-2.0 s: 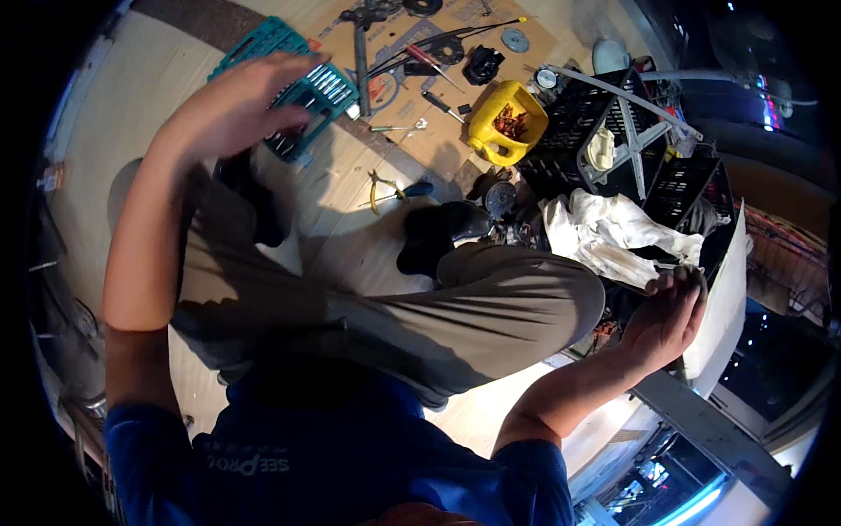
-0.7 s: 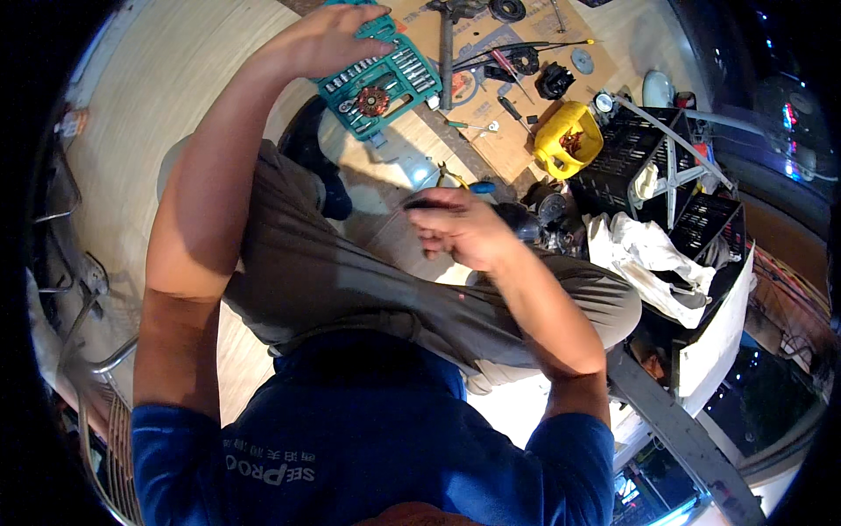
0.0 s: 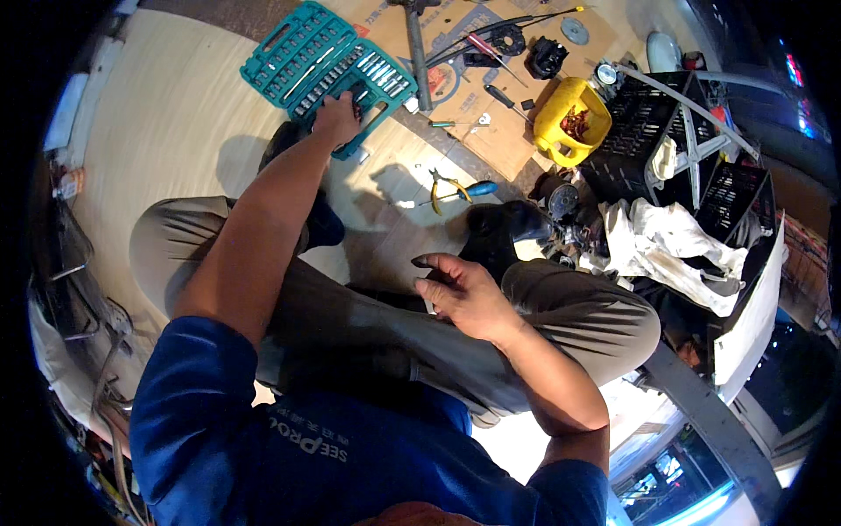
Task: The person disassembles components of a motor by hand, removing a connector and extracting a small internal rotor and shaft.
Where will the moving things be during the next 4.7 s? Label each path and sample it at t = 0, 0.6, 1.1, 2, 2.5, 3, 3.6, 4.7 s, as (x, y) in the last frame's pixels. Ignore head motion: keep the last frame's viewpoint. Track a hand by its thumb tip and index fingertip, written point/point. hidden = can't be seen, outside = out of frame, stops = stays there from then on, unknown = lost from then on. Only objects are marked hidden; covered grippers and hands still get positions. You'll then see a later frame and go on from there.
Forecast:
copper-wound motor rotor: (355, 105) outside outside outside outside outside outside hidden
left hand: (364, 122)/(347, 97) outside outside outside (447, 3)/outside (378, 8)/outside outside unknown
right hand: (419, 287)/(419, 269) (541, 193)/(529, 170) (432, 108)/(469, 24) (444, 66)/(462, 36) (546, 86)/(505, 75) (616, 92)/(580, 79) (561, 89)/(536, 93) (559, 246)/(540, 244)

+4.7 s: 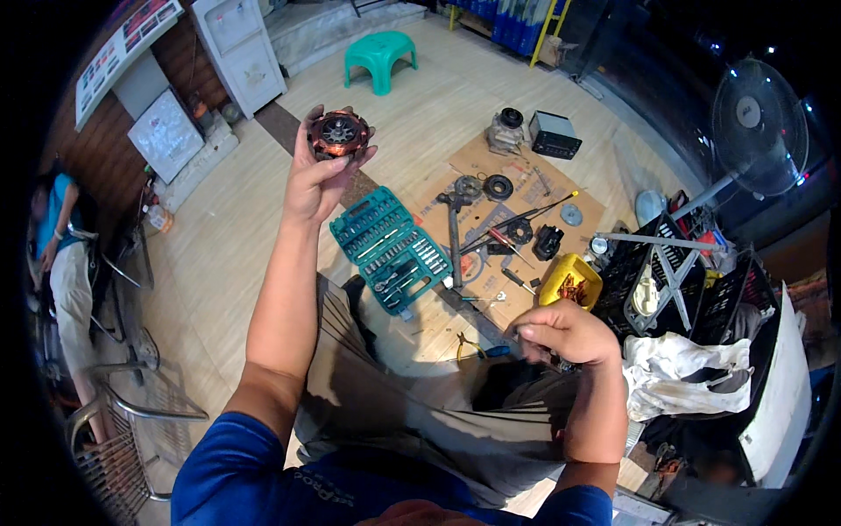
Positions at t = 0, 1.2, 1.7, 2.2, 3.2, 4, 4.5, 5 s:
copper-wound motor rotor: (338, 135) (430, 190) (405, 172) (455, 223) (431, 190) (466, 229) (469, 231) (455, 238)
left hand: (345, 162)/(327, 107) (420, 218)/(436, 162) (413, 203)/(397, 142) (455, 264)/(454, 186) (438, 224)/(425, 157) (470, 271)/(463, 193) (476, 271)/(466, 197) (445, 276)/(464, 204)
right hand: (523, 331)/(515, 338) (476, 254)/(467, 262) (442, 296)/(429, 301) (460, 266)/(449, 269) (447, 309)/(436, 309) (491, 267)/(482, 251) (479, 270)/(485, 279) (523, 254)/(517, 255)

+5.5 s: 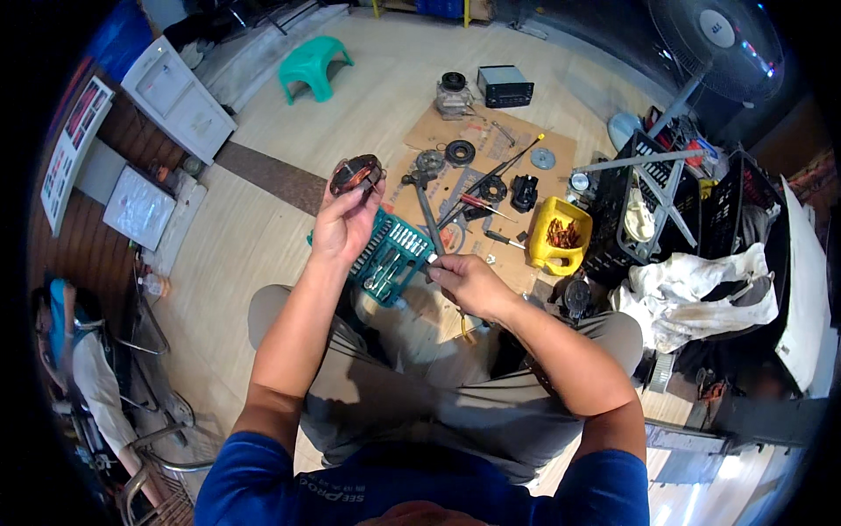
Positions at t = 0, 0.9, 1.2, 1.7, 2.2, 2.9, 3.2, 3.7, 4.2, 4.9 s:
copper-wound motor rotor: (356, 176) (403, 205) (405, 210) (355, 174) (382, 189) (404, 202) (406, 206) (375, 192) (376, 188) (410, 211)
left hand: (359, 195)/(350, 160) (419, 243)/(397, 172) (410, 245)/(398, 175) (345, 188)/(363, 163) (397, 221)/(373, 163) (420, 238)/(393, 173) (418, 243)/(398, 174) (358, 225)/(386, 171) (383, 217)/(374, 162) (419, 251)/(399, 177)
right hand: (430, 277)/(426, 283) (441, 247)/(437, 254) (461, 221)/(456, 230) (455, 243)/(452, 256) (494, 216)/(502, 195) (436, 253)/(432, 255) (456, 239)/(451, 242) (486, 239)/(488, 249) (492, 244)/(500, 224) (429, 261)/(426, 254)

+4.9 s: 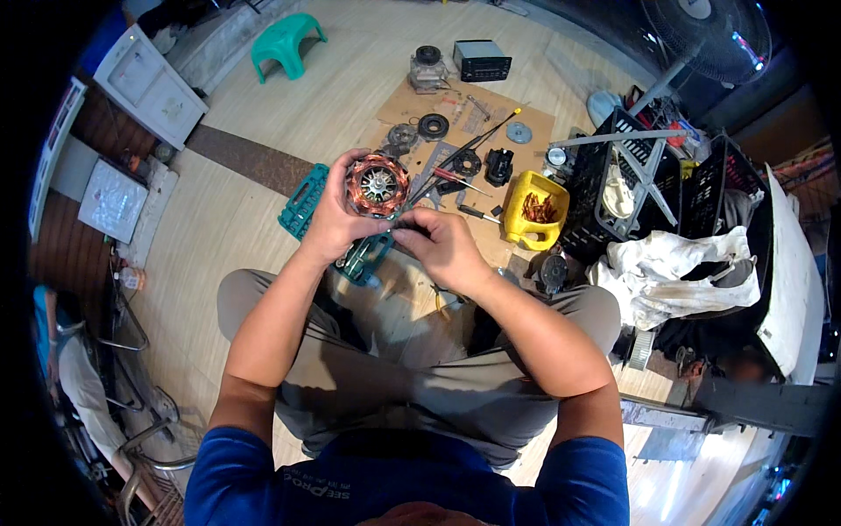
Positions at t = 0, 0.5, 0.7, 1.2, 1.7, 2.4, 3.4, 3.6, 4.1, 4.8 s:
copper-wound motor rotor: (377, 185) (365, 193) (353, 169) (368, 176) (365, 178) (323, 153) (344, 162) (351, 171) (357, 189) (344, 166)
left hand: (387, 227)/(367, 150) (363, 237)/(364, 154) (360, 211)/(349, 137) (380, 219)/(360, 144) (377, 219)/(357, 145) (321, 168)/(317, 130) (344, 200)/(339, 134) (361, 216)/(348, 138) (370, 230)/(349, 154) (343, 208)/(347, 137)
right hand: (399, 237)/(395, 230) (442, 217)/(442, 218) (419, 261)/(415, 254) (465, 189)/(470, 167) (402, 230)/(402, 228) (428, 276)/(431, 291) (612, 414)/(616, 403) (542, 284)/(544, 249) (386, 233)/(386, 224) (438, 204)/(435, 216)

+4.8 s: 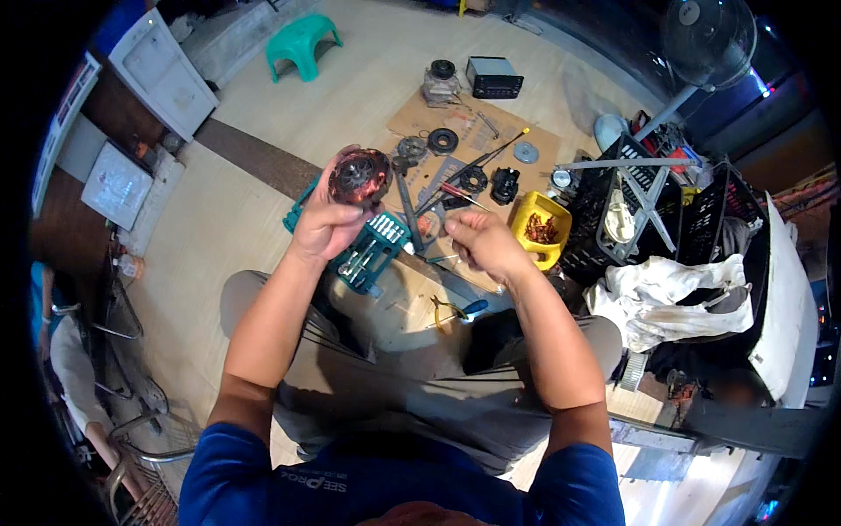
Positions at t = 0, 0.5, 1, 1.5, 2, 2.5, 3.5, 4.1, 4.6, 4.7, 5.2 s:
copper-wound motor rotor: (360, 178) (359, 174) (376, 188) (349, 170) (379, 195) (383, 198) (369, 183) (382, 198) (356, 176) (355, 176) (379, 191)
left hand: (358, 220)/(364, 149) (371, 211)/(352, 146) (388, 225)/(371, 158) (348, 204)/(352, 149) (390, 235)/(370, 160) (393, 238)/(374, 163) (379, 223)/(362, 154) (390, 235)/(376, 165) (351, 213)/(359, 154) (355, 206)/(353, 153) (385, 226)/(372, 161)
right hand: (448, 221)/(444, 233) (469, 222)/(472, 207) (412, 234)/(410, 233) (428, 251)/(425, 258) (423, 233)/(433, 202) (401, 245)/(401, 233) (451, 240)/(457, 223) (408, 243)/(409, 239) (436, 240)/(434, 248) (430, 254)/(427, 258) (419, 223)/(426, 207)

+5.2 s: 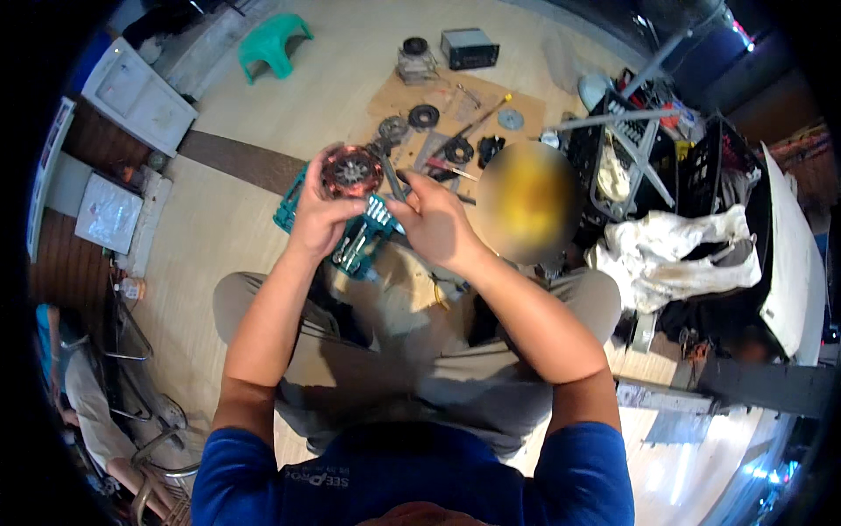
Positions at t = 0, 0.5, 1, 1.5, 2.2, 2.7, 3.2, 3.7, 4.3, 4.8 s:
copper-wound motor rotor: (351, 172) (316, 156) (356, 180) (375, 208) (373, 189) (371, 176) (359, 173) (364, 184) (374, 187) (369, 192)
left hand: (361, 206)/(341, 143) (308, 171)/(316, 146) (347, 207)/(358, 167) (381, 249)/(375, 179) (396, 211)/(362, 160) (388, 207)/(374, 149) (366, 191)/(343, 152) (385, 211)/(350, 161) (395, 217)/(362, 160) (377, 230)/(362, 162)
right hand: (395, 197)/(400, 181) (411, 242)/(410, 257) (608, 430)/(601, 433) (605, 318)/(610, 303) (410, 206)/(410, 202) (437, 195)/(441, 204) (413, 226)/(420, 237) (428, 186)/(429, 167) (403, 213)/(402, 182) (419, 197)/(419, 193)

